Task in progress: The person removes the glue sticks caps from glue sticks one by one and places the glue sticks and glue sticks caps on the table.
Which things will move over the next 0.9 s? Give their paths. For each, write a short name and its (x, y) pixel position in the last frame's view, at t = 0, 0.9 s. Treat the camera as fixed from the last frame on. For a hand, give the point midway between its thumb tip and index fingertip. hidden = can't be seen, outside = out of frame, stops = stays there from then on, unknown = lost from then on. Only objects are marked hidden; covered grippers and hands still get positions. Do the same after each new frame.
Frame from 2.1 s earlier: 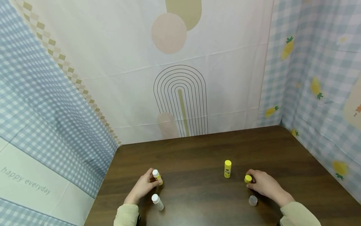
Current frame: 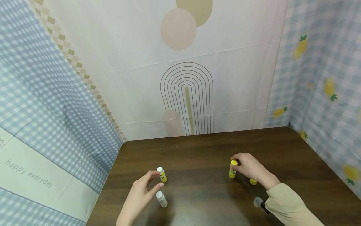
large yellow glue stick: (232, 171) (218, 152)
large yellow glue stick cap: (234, 163) (231, 148)
left hand: (163, 180) (175, 170)
right hand: (232, 165) (228, 148)

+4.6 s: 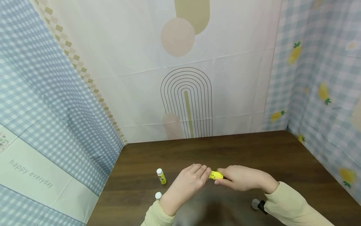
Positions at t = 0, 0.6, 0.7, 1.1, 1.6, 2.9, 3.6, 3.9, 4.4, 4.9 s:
large yellow glue stick: (212, 175) (212, 175) (211, 174) (214, 174) (211, 177) (212, 182) (212, 186) (210, 186) (216, 175) (214, 176)
large yellow glue stick cap: (219, 176) (219, 176) (218, 175) (221, 175) (217, 178) (216, 183) (216, 186) (214, 186) (221, 175) (220, 176)
left hand: (208, 171) (208, 172) (207, 172) (210, 168) (209, 173) (208, 177) (207, 185) (207, 187) (215, 172) (213, 173)
right hand: (220, 183) (221, 180) (221, 179) (220, 182) (219, 181) (216, 189) (218, 191) (218, 189) (218, 182) (221, 182)

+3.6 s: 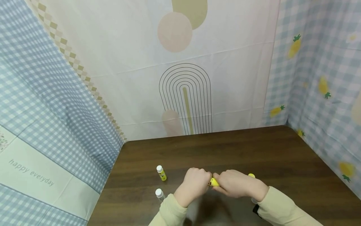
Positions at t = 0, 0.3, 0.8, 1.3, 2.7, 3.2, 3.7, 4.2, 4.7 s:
large yellow glue stick: (212, 182) (210, 183) (216, 172) (214, 173) (211, 170) (210, 175) (207, 177) (212, 169) (210, 176)
large yellow glue stick cap: (215, 183) (214, 183) (220, 172) (219, 173) (216, 171) (216, 174) (213, 176) (217, 169) (216, 174)
left hand: (206, 182) (206, 183) (214, 168) (213, 170) (209, 167) (210, 172) (208, 175) (209, 165) (209, 173)
right hand: (217, 188) (217, 186) (218, 179) (220, 179) (217, 177) (219, 180) (217, 180) (217, 174) (218, 179)

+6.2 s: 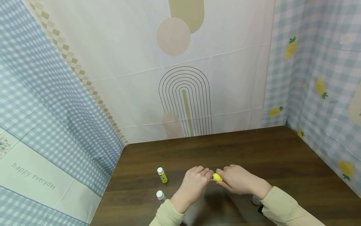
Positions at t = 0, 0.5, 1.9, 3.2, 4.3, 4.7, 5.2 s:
large yellow glue stick: (214, 177) (211, 176) (211, 177) (204, 192) (209, 183) (216, 166) (218, 175)
large yellow glue stick cap: (218, 178) (218, 176) (215, 176) (212, 191) (218, 183) (221, 166) (223, 176)
left hand: (211, 175) (213, 176) (208, 175) (207, 199) (213, 187) (213, 163) (216, 168)
right hand: (220, 182) (220, 178) (217, 181) (216, 196) (220, 188) (218, 173) (222, 183)

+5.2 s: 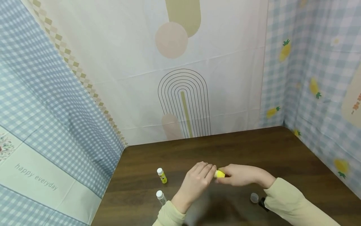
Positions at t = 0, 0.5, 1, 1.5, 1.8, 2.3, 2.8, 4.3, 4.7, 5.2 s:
large yellow glue stick: (216, 173) (218, 176) (216, 178) (215, 177) (212, 177) (211, 178) (212, 176) (209, 170) (208, 176) (214, 173)
large yellow glue stick cap: (221, 175) (223, 176) (220, 178) (219, 177) (218, 175) (217, 175) (217, 173) (214, 169) (215, 174) (219, 174)
left hand: (214, 167) (215, 172) (214, 175) (213, 180) (215, 180) (216, 182) (216, 179) (209, 171) (213, 179) (214, 173)
right hand: (220, 182) (227, 181) (225, 180) (224, 177) (224, 174) (221, 168) (219, 169) (214, 169) (216, 172) (220, 176)

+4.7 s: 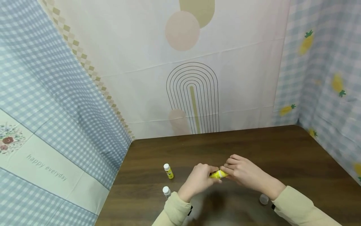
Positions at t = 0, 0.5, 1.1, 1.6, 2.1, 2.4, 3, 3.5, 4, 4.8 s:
large yellow glue stick: (215, 175) (222, 172) (225, 176) (219, 176) (213, 180) (215, 174) (222, 168) (221, 169) (219, 168) (212, 166)
large yellow glue stick cap: (223, 174) (227, 174) (228, 176) (225, 175) (222, 176) (224, 172) (228, 168) (227, 169) (225, 169) (219, 166)
left hand: (222, 178) (222, 173) (222, 172) (220, 178) (221, 183) (219, 177) (220, 163) (217, 165) (216, 166) (215, 167)
right hand: (224, 172) (229, 176) (232, 180) (228, 175) (227, 177) (225, 176) (224, 173) (223, 173) (223, 172) (221, 164)

